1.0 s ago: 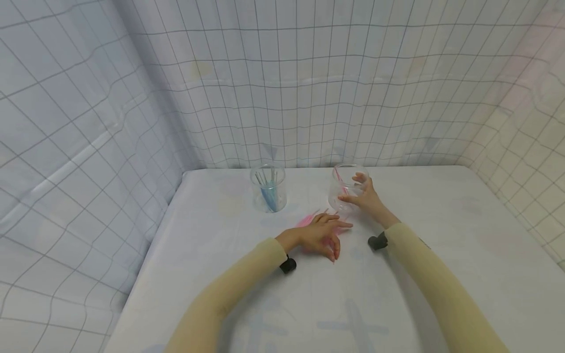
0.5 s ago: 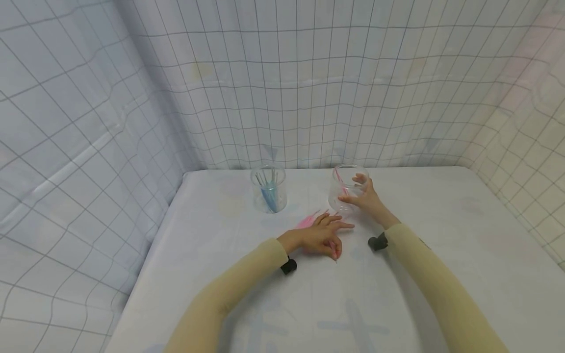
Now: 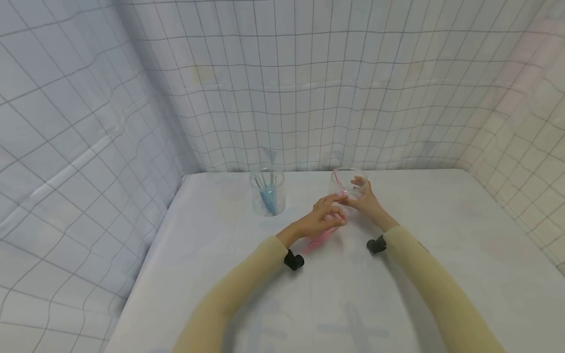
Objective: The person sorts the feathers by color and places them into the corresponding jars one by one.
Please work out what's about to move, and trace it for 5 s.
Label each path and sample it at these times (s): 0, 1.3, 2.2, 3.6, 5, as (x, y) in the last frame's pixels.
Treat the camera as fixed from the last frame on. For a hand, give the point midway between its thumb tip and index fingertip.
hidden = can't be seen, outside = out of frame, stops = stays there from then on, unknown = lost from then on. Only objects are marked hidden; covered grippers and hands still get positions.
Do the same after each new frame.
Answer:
pink feather: (336, 220) (339, 182) hidden hidden hidden
left hand: (335, 223) (325, 146) (321, 159) (318, 238) (323, 237)

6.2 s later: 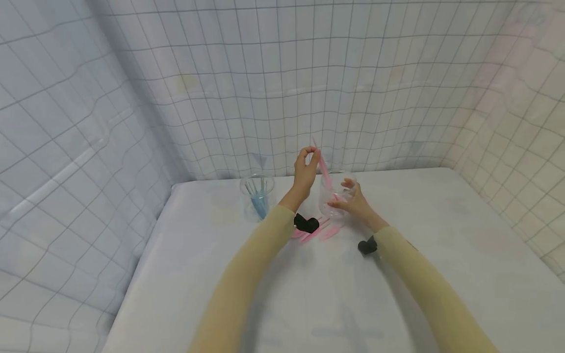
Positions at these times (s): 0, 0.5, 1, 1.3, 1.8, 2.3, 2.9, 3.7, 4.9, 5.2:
pink feather: hidden hidden hidden (312, 233) (312, 233) (312, 233) (313, 234) hidden (318, 188) (327, 171)
left hand: (310, 151) (314, 157) (303, 175) (303, 199) (311, 223) (311, 227) (308, 222) (304, 231) (311, 174) (315, 155)

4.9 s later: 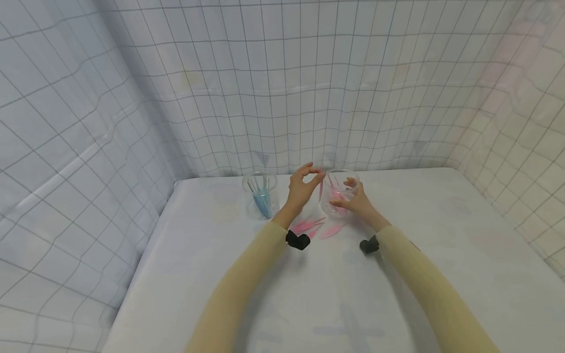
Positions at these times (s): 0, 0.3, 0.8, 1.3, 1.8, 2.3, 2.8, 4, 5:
pink feather: (321, 186) (331, 170) hidden hidden hidden hidden hidden hidden hidden
pink feather: (332, 231) (332, 231) (332, 231) (332, 231) (332, 231) (335, 232) (332, 233) (333, 182) hidden
left hand: (314, 173) (318, 154) (318, 167) (308, 199) (327, 223) (328, 227) (325, 228) (324, 162) (306, 183)

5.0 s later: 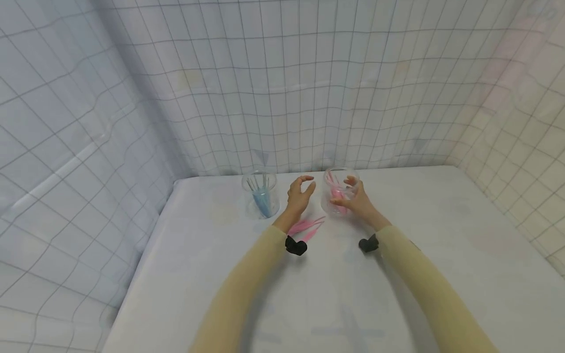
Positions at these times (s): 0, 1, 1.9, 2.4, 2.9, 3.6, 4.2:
pink feather: (310, 234) (310, 234) (311, 221) (312, 214) (331, 173) hidden hidden
left hand: (306, 182) (307, 230) (304, 228) (309, 203) (319, 158) (321, 169) (309, 199)

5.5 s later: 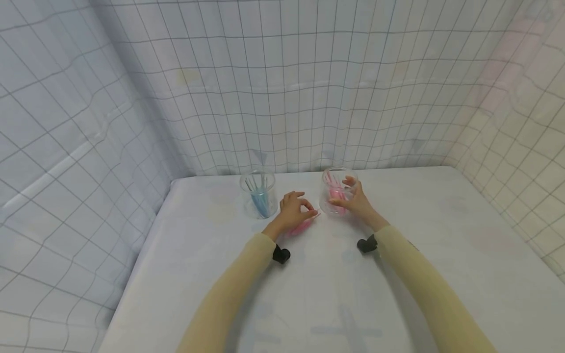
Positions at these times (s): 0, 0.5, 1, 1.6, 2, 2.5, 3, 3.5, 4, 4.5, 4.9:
pink feather: (305, 221) (308, 194) (326, 168) hidden hidden hidden hidden hidden hidden hidden hidden
pink feather: (301, 227) (301, 227) (301, 227) (301, 227) (301, 227) (301, 227) (307, 222) (301, 216) (310, 193) (329, 171) (331, 171)
left hand: (305, 212) (307, 180) (307, 150) (308, 165) (305, 203) (303, 220) (301, 217) (300, 209) (305, 184) (316, 155) (319, 158)

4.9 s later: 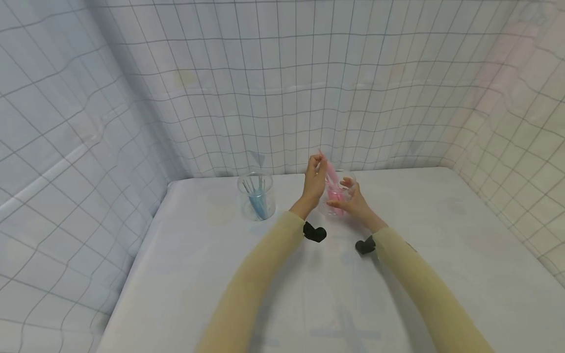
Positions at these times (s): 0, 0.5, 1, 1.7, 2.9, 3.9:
pink feather: (329, 173) (330, 184) (328, 183) hidden hidden hidden
pink feather: (294, 224) (294, 224) (294, 224) (294, 224) (293, 226) (315, 186)
left hand: (317, 160) (314, 169) (312, 169) (304, 177) (294, 215) (297, 169)

